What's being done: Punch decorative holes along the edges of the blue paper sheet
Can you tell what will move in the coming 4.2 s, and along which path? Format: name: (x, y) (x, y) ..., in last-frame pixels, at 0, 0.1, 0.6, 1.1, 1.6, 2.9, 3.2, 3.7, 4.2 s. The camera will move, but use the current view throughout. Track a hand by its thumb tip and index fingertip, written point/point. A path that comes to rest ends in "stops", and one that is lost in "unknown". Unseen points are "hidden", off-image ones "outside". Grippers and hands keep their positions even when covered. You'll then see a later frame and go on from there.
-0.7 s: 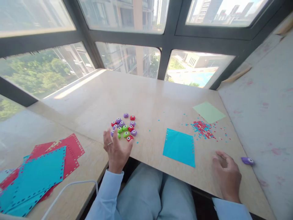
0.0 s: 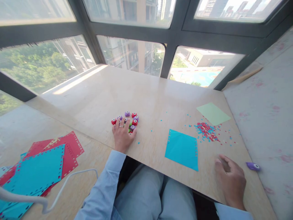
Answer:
red craft punch: (130, 131) (130, 131) (130, 131) (136, 136) (136, 141) (173, 148) (174, 147) (177, 148) (180, 148)
left hand: (134, 128)/(130, 120) (134, 129)/(130, 120) (135, 129)/(131, 119) (137, 131)/(128, 119) (132, 141)/(131, 134) (164, 145)/(160, 143) (166, 147)/(158, 139) (165, 146)/(164, 142) (169, 147)/(168, 143)
right hand: (218, 161)/(218, 156) (218, 161)/(218, 156) (218, 160)/(217, 156) (219, 160)/(217, 156) (219, 161)/(217, 156) (219, 160)/(214, 156) (218, 160)/(214, 156) (201, 160)/(198, 151) (203, 159)/(206, 147)

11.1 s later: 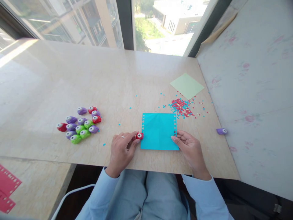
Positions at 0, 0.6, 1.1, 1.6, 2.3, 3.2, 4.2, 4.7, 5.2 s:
blue paper sheet: (159, 131) (162, 131) (162, 135) (163, 139) (162, 144) (164, 148) (176, 154) (209, 167) (221, 174)
left hand: (138, 139)/(139, 134) (139, 139)/(138, 134) (141, 146)/(144, 137) (145, 151)/(145, 148) (148, 159)/(146, 159) (170, 169)/(169, 170) (161, 160)/(162, 166) (174, 133)/(177, 135) (179, 123)/(177, 133)
right hand: (172, 137)/(172, 131) (176, 138)/(176, 131) (177, 141)/(177, 133) (177, 142)/(176, 133) (176, 143)/(175, 133) (175, 174)/(168, 168) (197, 178)/(191, 171) (246, 197)/(243, 189) (259, 208)/(253, 198)

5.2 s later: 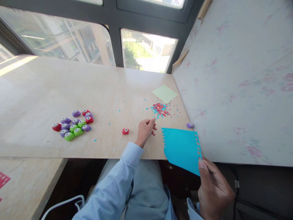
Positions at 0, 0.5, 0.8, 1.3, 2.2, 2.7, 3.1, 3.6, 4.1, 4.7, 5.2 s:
blue paper sheet: (182, 150) (154, 138) (140, 143) (150, 146) (142, 126) (142, 126) (142, 126) (142, 126) (142, 126) (139, 125) (139, 126)
left hand: (155, 118)/(155, 126) (159, 162)/(159, 148) (142, 150)/(144, 151) (143, 146)/(145, 152) (123, 133)/(127, 129) (124, 133)/(127, 129) (124, 133)/(127, 129) (123, 133)/(127, 129) (124, 133)/(127, 129) stops
right hand: (200, 164)/(200, 161) (163, 165)/(159, 161) (154, 164)/(151, 157) (158, 144)/(155, 140) (149, 126)/(149, 128) (148, 127)/(149, 129) (148, 127)/(149, 129) (148, 127)/(149, 129) (148, 127)/(149, 129) (145, 125)/(147, 129) (145, 127)/(146, 131)

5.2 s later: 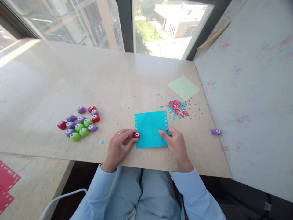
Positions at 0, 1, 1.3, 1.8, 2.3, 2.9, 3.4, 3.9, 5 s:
left hand: (136, 138)/(136, 132) (136, 138)/(136, 130) (137, 138)/(136, 131) (129, 133)/(128, 131) (139, 133)/(125, 140) (140, 136)/(128, 140) (140, 136)/(133, 139) (140, 135)/(132, 138) (139, 135)/(130, 137)

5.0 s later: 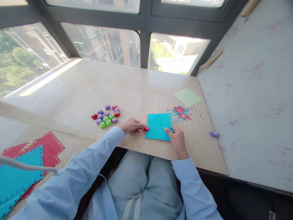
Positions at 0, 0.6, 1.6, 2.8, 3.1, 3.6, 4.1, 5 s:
red craft punch: (146, 128) (147, 130) (142, 128) (158, 136) (166, 141) (177, 140) (176, 128) (172, 127)
left hand: (149, 126)/(142, 129) (147, 128)/(146, 129) (143, 130)/(142, 128) (159, 138)/(156, 135) (166, 143)/(166, 139) (168, 147)/(169, 137) (163, 120)/(164, 115) (164, 125)/(164, 119)
right hand: (166, 128)/(169, 133) (168, 129)/(169, 133) (168, 129)/(168, 130) (161, 145)/(162, 137) (166, 144)/(166, 138) (176, 140)/(176, 135) (178, 129)/(173, 125) (173, 129)/(169, 124)

